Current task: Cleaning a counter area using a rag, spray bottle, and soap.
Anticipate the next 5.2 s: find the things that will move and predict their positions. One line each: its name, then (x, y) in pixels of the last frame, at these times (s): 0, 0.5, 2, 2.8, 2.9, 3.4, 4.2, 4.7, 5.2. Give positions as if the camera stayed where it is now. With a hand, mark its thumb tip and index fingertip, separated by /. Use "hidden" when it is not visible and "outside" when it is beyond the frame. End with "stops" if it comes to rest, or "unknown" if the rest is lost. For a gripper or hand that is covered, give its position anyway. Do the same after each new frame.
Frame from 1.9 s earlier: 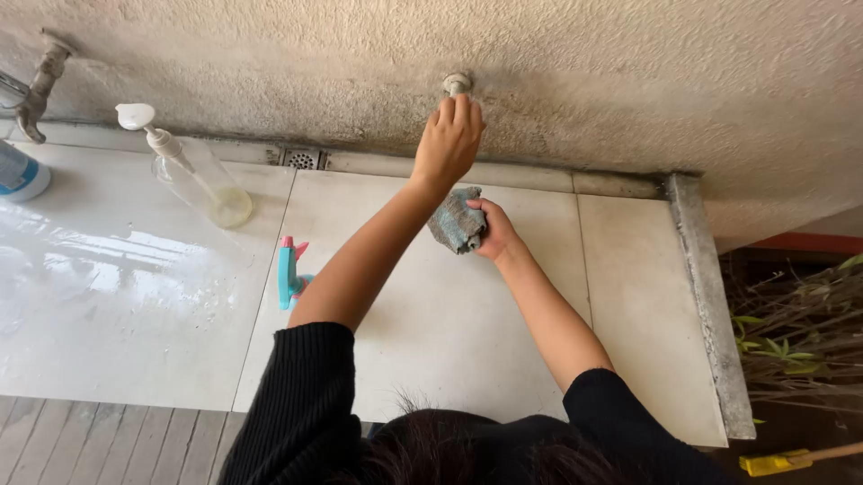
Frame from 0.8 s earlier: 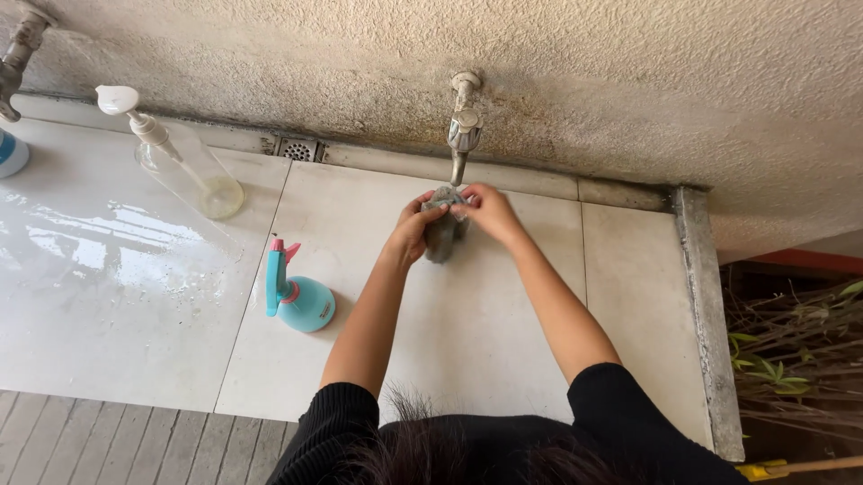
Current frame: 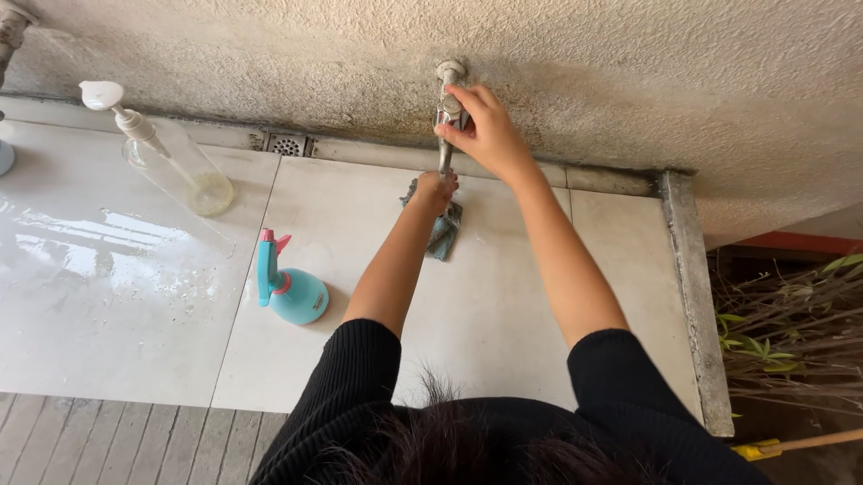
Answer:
blue and gray striped rag: (442, 229) (438, 223) (444, 226) (446, 207) (446, 207) (441, 193) (444, 249) (428, 209) (466, 216)
left hand: (447, 173)/(452, 170) (430, 213)/(417, 214) (446, 189)/(442, 200) (427, 177)/(418, 169) (423, 182)/(414, 172) (427, 136)/(436, 145) (442, 181)/(452, 197) (451, 176)/(438, 180) (425, 155)/(453, 178)
right hand: (437, 129)/(444, 87) (429, 194)/(424, 192) (445, 180)/(452, 189) (428, 168)/(429, 170) (433, 172)/(432, 172) (411, 151)/(415, 147) (430, 171)/(432, 196) (455, 211)/(469, 200) (409, 176)/(420, 191)

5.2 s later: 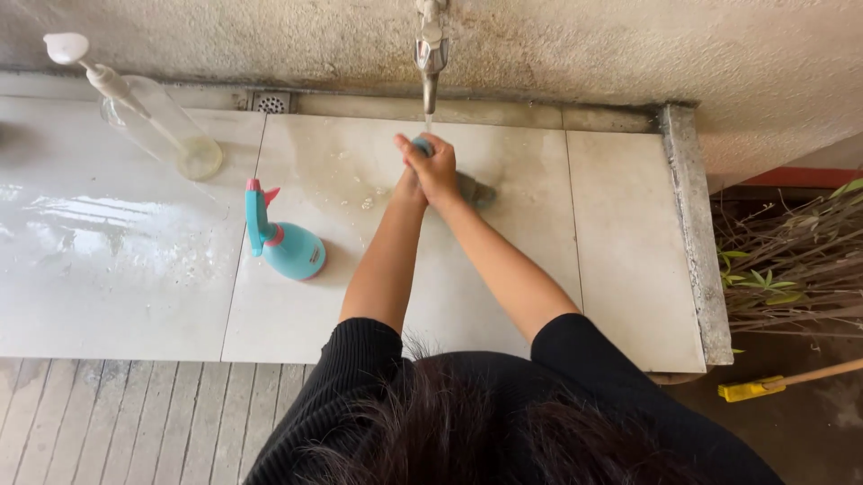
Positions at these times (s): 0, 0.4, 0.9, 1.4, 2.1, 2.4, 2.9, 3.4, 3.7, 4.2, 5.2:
blue and gray striped rag: (456, 179) (433, 196) (423, 178) (422, 166) (415, 163) (437, 163) (405, 176) (423, 176) (438, 165) (433, 155) (490, 212)
metal faucet handle: (431, 53) (431, 53) (431, 53) (431, 53) (431, 53) (431, 53) (418, 72) (431, 59) stops
left hand: (409, 117)/(441, 141) (419, 132)/(419, 148) (417, 147)/(411, 147) (432, 137)/(418, 135) (379, 141)/(420, 157) (436, 141)/(437, 140) (406, 136)/(411, 149) (437, 134)/(434, 155) (429, 136)/(431, 145) (408, 134)/(423, 149) (231, 76)/(197, 92)
right hand: (392, 139)/(406, 155) (419, 136)/(428, 150) (417, 144)/(422, 149) (429, 148)/(427, 128) (409, 169)/(412, 146) (458, 167)/(462, 114) (415, 86)/(409, 70) (427, 150)/(425, 166) (435, 125)/(431, 146) (437, 113)/(436, 133) (476, 197)/(488, 194)

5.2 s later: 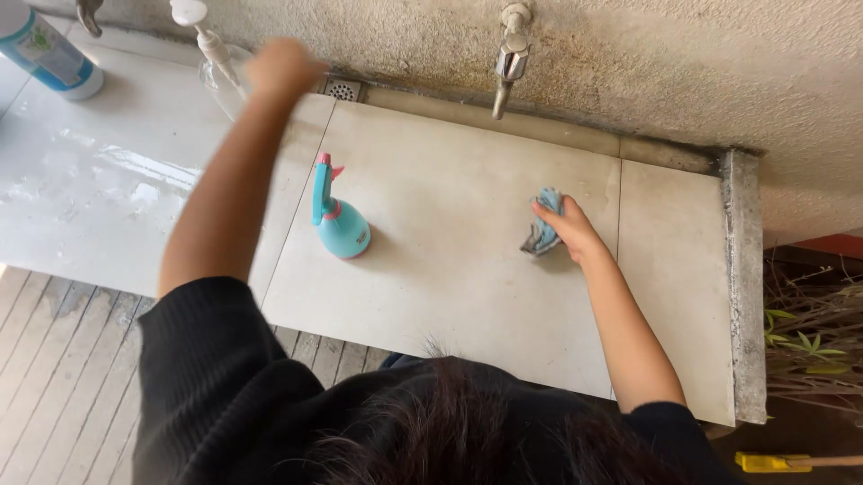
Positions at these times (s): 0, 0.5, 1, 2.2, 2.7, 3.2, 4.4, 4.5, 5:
blue and gray striped rag: (543, 224) (565, 267) (591, 245) (606, 247) (600, 240) (598, 229) (540, 206) stops
clear soap bottle with white pump: (227, 78) (269, 75) (417, 15) (474, 211) (474, 211) (474, 211) (603, 249) (600, 249) (591, 246)
left hand: (325, 61)/(292, 72) (251, 40)/(209, 35) outside (551, 225)/(557, 208) (573, 244)/(555, 236) (550, 175)/(558, 173) (601, 244)/(597, 242) (602, 244)/(597, 237) (599, 305)/(557, 232)
right hand: (534, 206)/(544, 206) (573, 244)/(585, 226) (621, 228)/(630, 218) (641, 224)/(639, 187) (633, 214)/(628, 185) (630, 195)/(638, 173) (581, 238)/(596, 214) (591, 235)/(593, 220) (617, 207)/(622, 196)

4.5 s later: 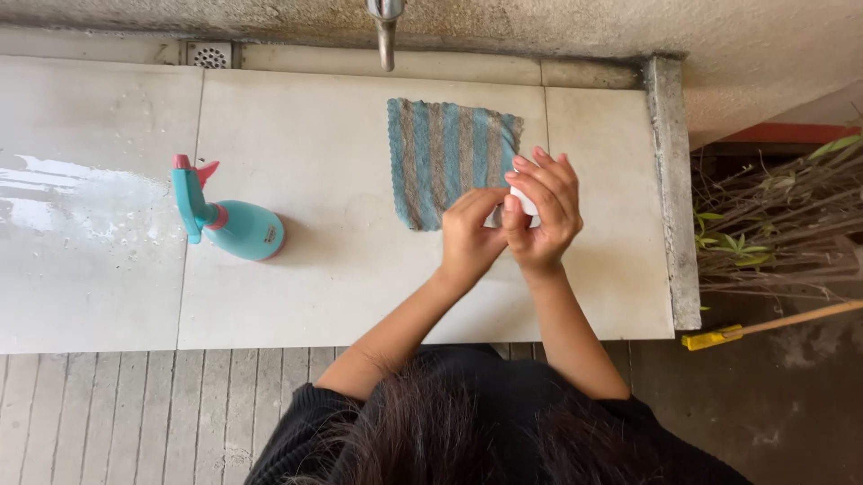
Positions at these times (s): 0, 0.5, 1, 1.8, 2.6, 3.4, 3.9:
clear soap bottle with white pump: (514, 213) (507, 207) (491, 228) (487, 237) (481, 240) (493, 242) (478, 235)
left hand: (521, 201)/(515, 193) (532, 266)/(474, 190) (524, 265)/(468, 210) (528, 274)/(469, 224) (521, 273)/(462, 226) (513, 274)/(458, 225) (517, 264)/(454, 223)
right hand: (503, 197)/(506, 175) (532, 154)/(537, 139) (519, 153)/(496, 158) (496, 142)/(488, 146) (480, 176)/(467, 163) (498, 128)/(499, 103) (466, 164)/(468, 169)

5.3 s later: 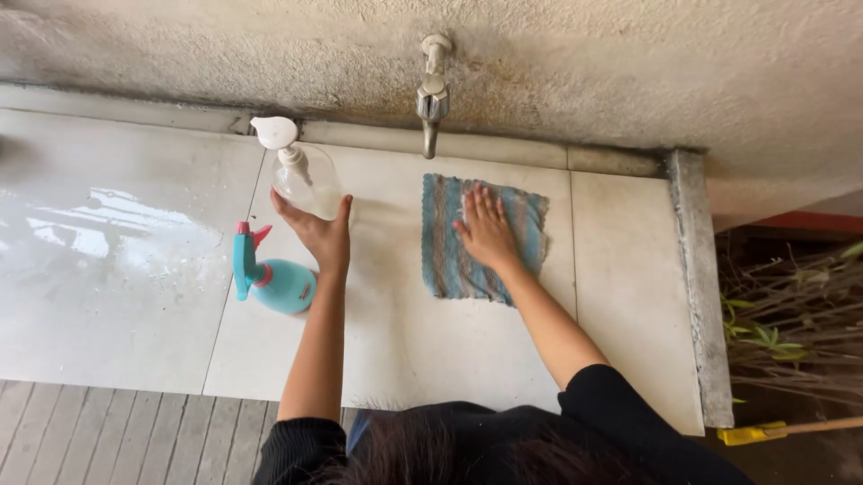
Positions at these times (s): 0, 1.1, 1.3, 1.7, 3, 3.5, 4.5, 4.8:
blue and gray striped rag: (483, 240) (477, 233) (456, 249) (464, 231) (473, 209) (472, 193) (480, 208) (470, 206)
left hand: (354, 196)/(273, 189) (419, 218)/(425, 217) (430, 203)/(469, 213) (438, 199)/(458, 202) (468, 194)/(457, 193) (463, 157)/(459, 156) (475, 177)/(458, 195) (484, 166)/(460, 167)
right hand: (455, 214)/(471, 185) (448, 223)/(470, 223) (429, 231)/(449, 236) (456, 190)/(460, 198) (478, 173)/(475, 185) (458, 218)/(463, 196) (485, 188)/(483, 189) (470, 210)/(467, 185)

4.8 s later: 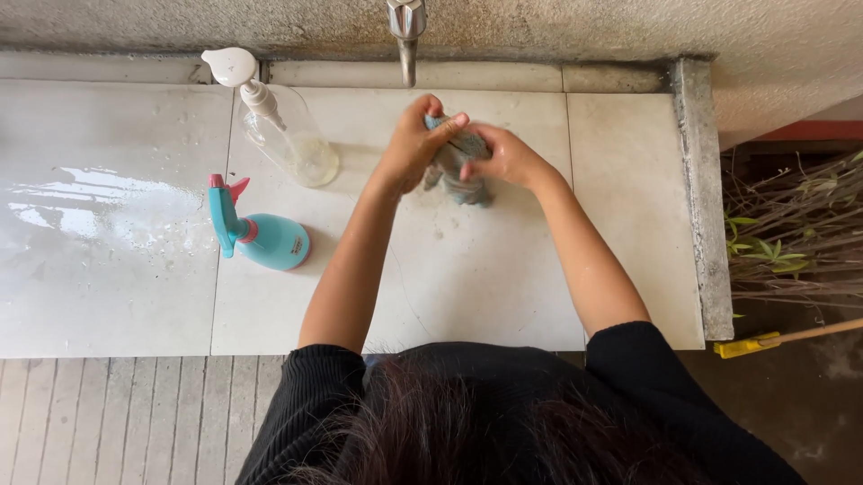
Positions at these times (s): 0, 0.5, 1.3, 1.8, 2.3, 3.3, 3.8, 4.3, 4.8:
blue and gray striped rag: (458, 162) (452, 171) (415, 169) (380, 166) (389, 158) (439, 185) (428, 160) (425, 159) (413, 146)
metal faucet handle: (406, 16) (406, 16) (410, 20) (396, 34) stops
left hand: (471, 116)/(445, 119) (402, 168)/(423, 177) (395, 146)/(413, 150) (346, 122)/(351, 141) (364, 128)/(372, 138) (413, 148)/(446, 183) (384, 121)/(406, 136) (421, 161)/(426, 163) (367, 124)/(401, 135)
right hand: (457, 167)/(454, 139) (416, 154)/(435, 157) (395, 12)/outside (429, 117)/(418, 119) (393, 198)/(397, 127) (452, 126)/(460, 132) (438, 180)/(444, 160) (398, 142)/(413, 141) (399, 117)/(410, 118)

